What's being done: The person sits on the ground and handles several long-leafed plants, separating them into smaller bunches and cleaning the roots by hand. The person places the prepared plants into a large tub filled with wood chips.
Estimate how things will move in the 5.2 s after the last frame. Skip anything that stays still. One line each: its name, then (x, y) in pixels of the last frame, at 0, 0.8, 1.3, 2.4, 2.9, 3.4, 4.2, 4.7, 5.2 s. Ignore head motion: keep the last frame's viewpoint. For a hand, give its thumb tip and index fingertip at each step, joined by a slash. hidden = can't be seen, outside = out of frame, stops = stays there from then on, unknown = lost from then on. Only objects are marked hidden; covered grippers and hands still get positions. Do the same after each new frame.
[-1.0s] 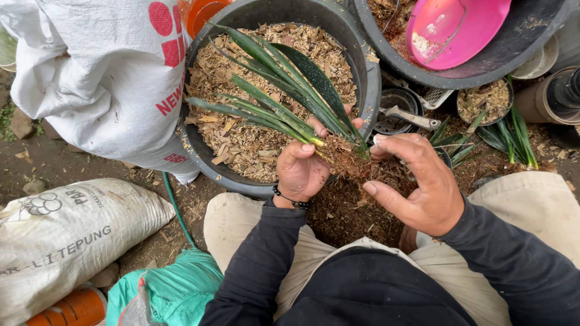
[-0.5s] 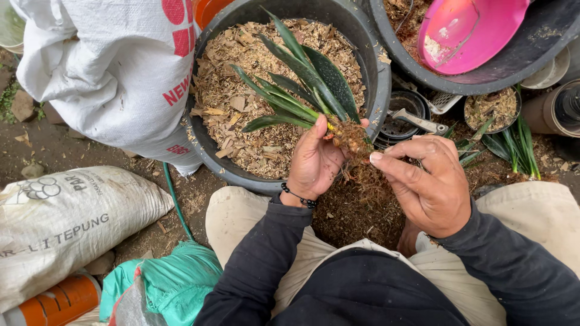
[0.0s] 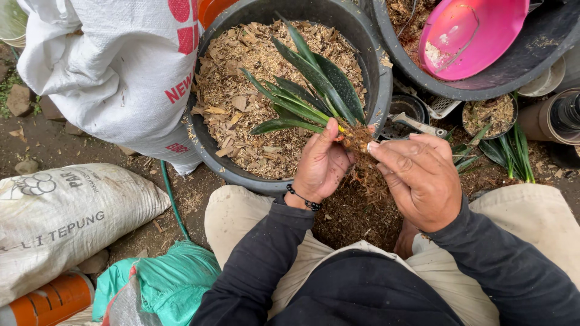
bunch of long-leafed green plants with roots: (324, 113) (328, 115) (321, 113) (322, 117) (316, 113) (312, 111) (308, 103) (301, 97) (302, 104)
left hand: (328, 120)/(355, 122) (330, 124)/(356, 124) (324, 122)/(341, 123) (331, 138)/(338, 134) (337, 129)/(347, 119) (330, 126)/(345, 115) (323, 119)/(335, 106) (318, 112)/(328, 100) (317, 111)/(321, 107)
right hand: (380, 167)/(372, 149) (378, 160)/(373, 158) (378, 152)/(365, 144) (394, 163)/(392, 151) (396, 164)/(389, 154) (399, 167)/(383, 153) (472, 51)/(469, 47) (432, 70)/(424, 53) (452, 55)/(445, 56)

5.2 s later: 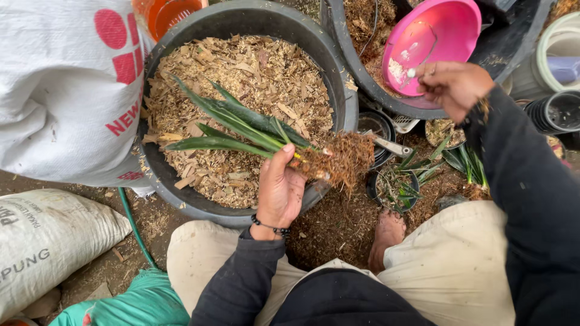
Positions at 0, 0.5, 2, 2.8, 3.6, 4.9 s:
bunch of long-leafed green plants with roots: (272, 138) (283, 143) (271, 142) (283, 142) (283, 147) (277, 148)
left hand: (288, 146)/(293, 139) (305, 148)/(304, 148) (302, 146)/(304, 145) (298, 145)/(307, 143) (300, 151)/(309, 144) (294, 151)/(302, 146)
right hand: (427, 75)/(420, 75) (384, 170)/(369, 152) (373, 174)/(365, 148) (366, 194)/(349, 178) (373, 186)/(367, 167) (361, 194)/(351, 181)

